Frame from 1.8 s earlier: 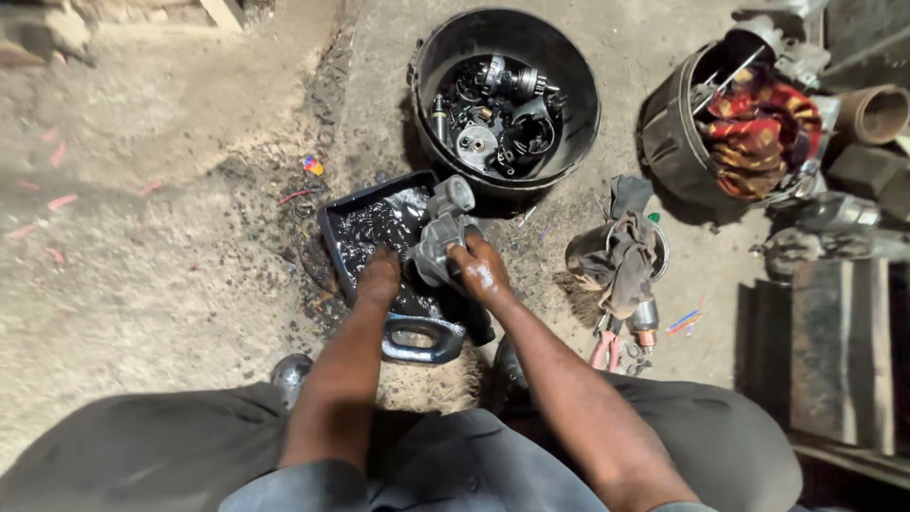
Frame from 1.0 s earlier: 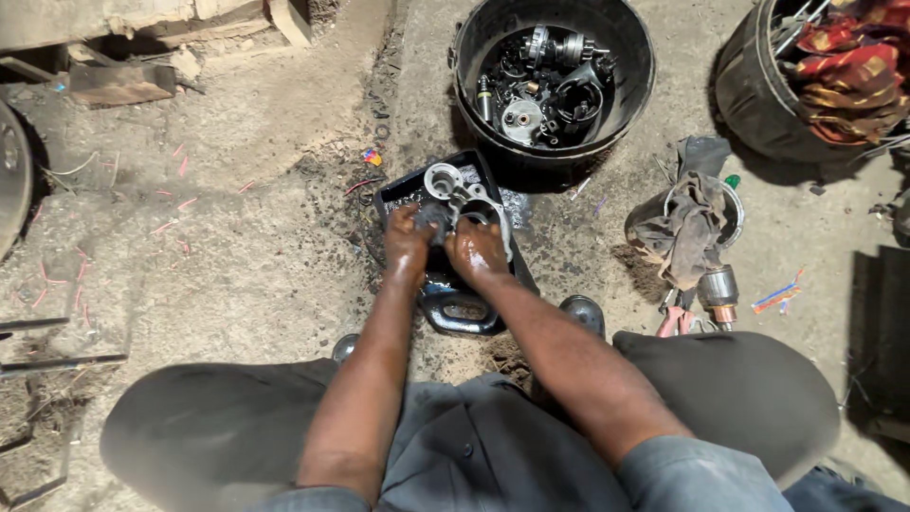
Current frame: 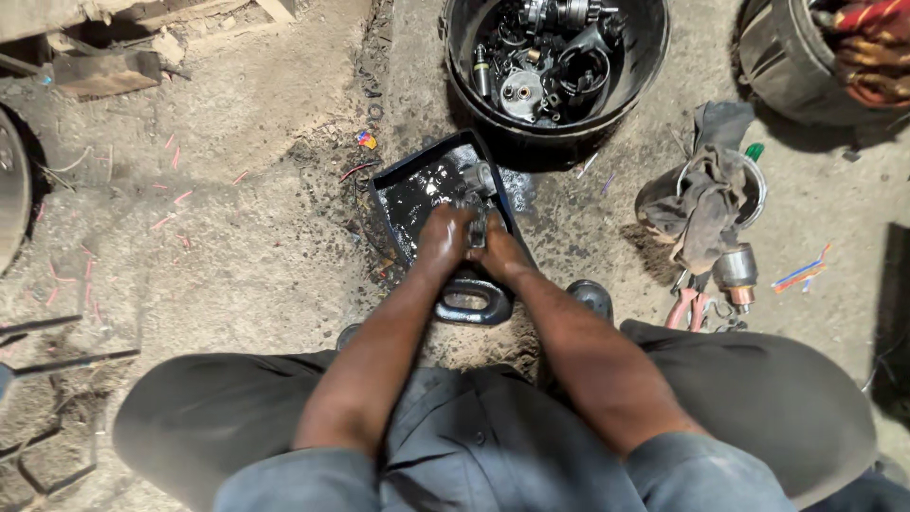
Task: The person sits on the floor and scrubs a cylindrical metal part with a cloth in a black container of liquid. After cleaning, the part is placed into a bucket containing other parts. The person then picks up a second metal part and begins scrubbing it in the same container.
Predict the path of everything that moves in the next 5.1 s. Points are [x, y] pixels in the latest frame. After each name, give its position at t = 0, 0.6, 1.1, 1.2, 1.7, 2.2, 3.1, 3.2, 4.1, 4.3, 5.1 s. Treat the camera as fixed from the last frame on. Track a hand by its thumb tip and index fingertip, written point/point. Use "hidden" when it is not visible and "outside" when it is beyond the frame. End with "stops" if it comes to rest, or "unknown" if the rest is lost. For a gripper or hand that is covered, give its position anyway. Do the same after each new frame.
grey cylindrical metal housing: [478, 208] [469, 212] [476, 210] [476, 211] [474, 210] [471, 214] [468, 212] [469, 214] [460, 217] [471, 222] [478, 220]
small dark wet scrubbing cloth: [455, 213] [458, 219] [463, 217] [464, 217] [461, 197] [453, 209] [448, 211] [452, 205] [416, 195] [432, 211] [453, 221]
left hand: [467, 230]/[474, 215] [458, 231]/[460, 228] [461, 240]/[460, 230] [454, 236]/[456, 222] [462, 222]/[460, 206] [446, 216]/[453, 207] [455, 220]/[447, 228] [454, 212]/[445, 211] [421, 209]/[414, 197] [439, 227]/[436, 206] [481, 240]/[474, 219]
right hand: [470, 255]/[489, 218] [472, 250]/[475, 235] [474, 253]/[488, 217] [474, 245]/[486, 215] [467, 233]/[477, 220] [465, 251]/[484, 221] [465, 254]/[486, 221] [466, 252]/[486, 223] [462, 251]/[483, 216] [462, 242]/[484, 222] [458, 244]/[480, 205]

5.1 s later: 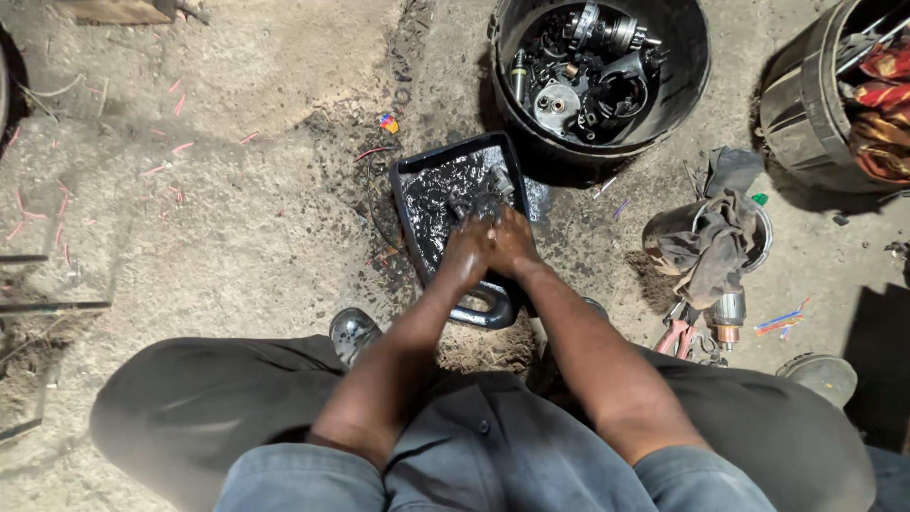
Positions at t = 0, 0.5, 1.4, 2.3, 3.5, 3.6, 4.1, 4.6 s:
grey cylindrical metal housing: [488, 213] [486, 213] [482, 217] [479, 206] [464, 216] [467, 216] [466, 217] [477, 220]
small dark wet scrubbing cloth: [464, 210] [467, 201] [465, 198] [458, 193] [425, 193] [446, 190] [436, 194] [466, 208]
left hand: [489, 235]/[485, 212] [489, 225]/[473, 202] [465, 213]/[472, 210] [461, 205]/[455, 195] [441, 209]/[436, 201] [445, 209]/[438, 198] [436, 194]/[432, 192] [466, 242]/[460, 222]
right hand: [465, 234]/[491, 199] [475, 247]/[498, 199] [470, 251]/[501, 204] [465, 256]/[497, 202] [473, 259]/[488, 191] [462, 255]/[482, 191] [467, 258]/[491, 199] [471, 257]/[489, 205]

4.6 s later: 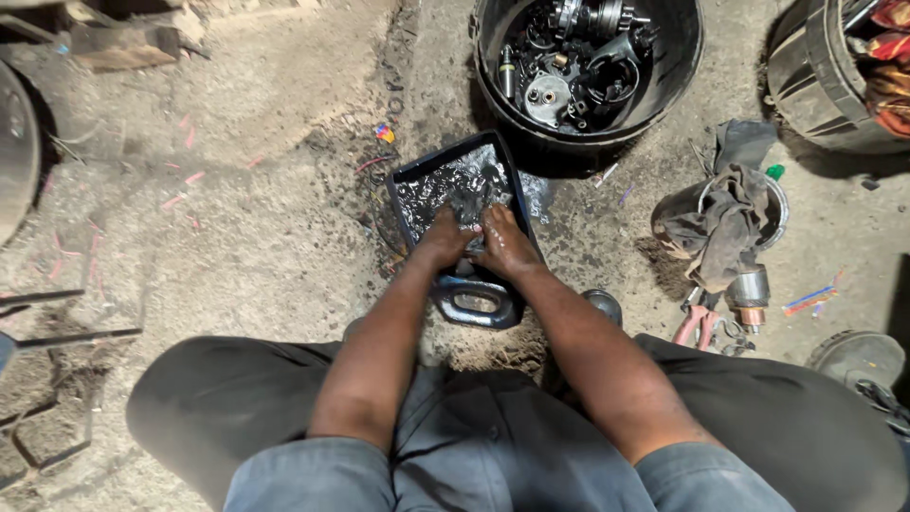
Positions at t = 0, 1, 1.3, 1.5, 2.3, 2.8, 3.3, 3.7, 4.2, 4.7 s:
small dark wet scrubbing cloth: [462, 210] [464, 209] [463, 210] [444, 202] [451, 203] [460, 216] [459, 212] [444, 208] [478, 187] [470, 180]
left hand: [465, 243]/[458, 224] [469, 228]/[465, 212] [461, 228]/[468, 235] [456, 215]/[453, 210] [463, 204]/[458, 196] [473, 231]/[469, 230] [475, 243]/[474, 242] [454, 212]/[442, 205] [482, 182]/[485, 182] [458, 173]/[469, 172]

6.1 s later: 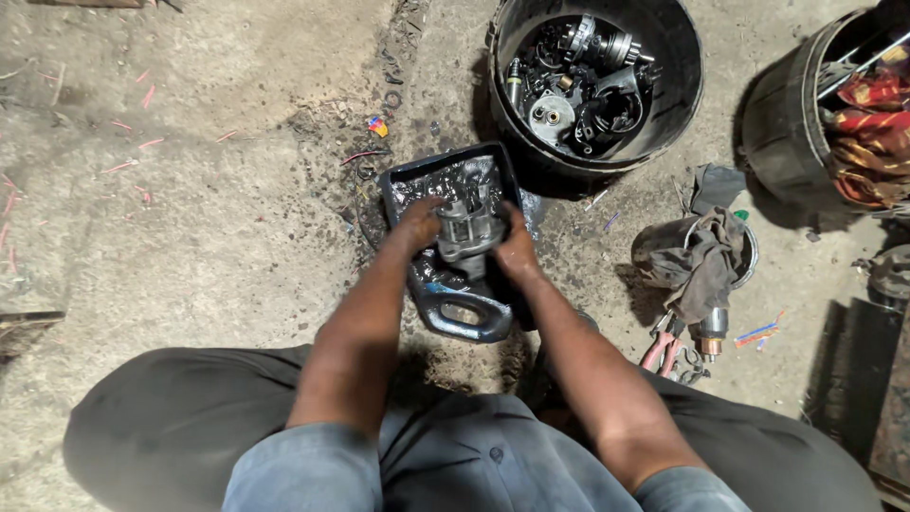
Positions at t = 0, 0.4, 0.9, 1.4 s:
left hand: [437, 215]/[447, 204] [439, 217]/[423, 187] [422, 226]/[438, 195] [443, 206]/[438, 193]
right hand: [477, 239]/[498, 202] [473, 268]/[493, 230] [476, 272]/[495, 227] [468, 260]/[487, 231]

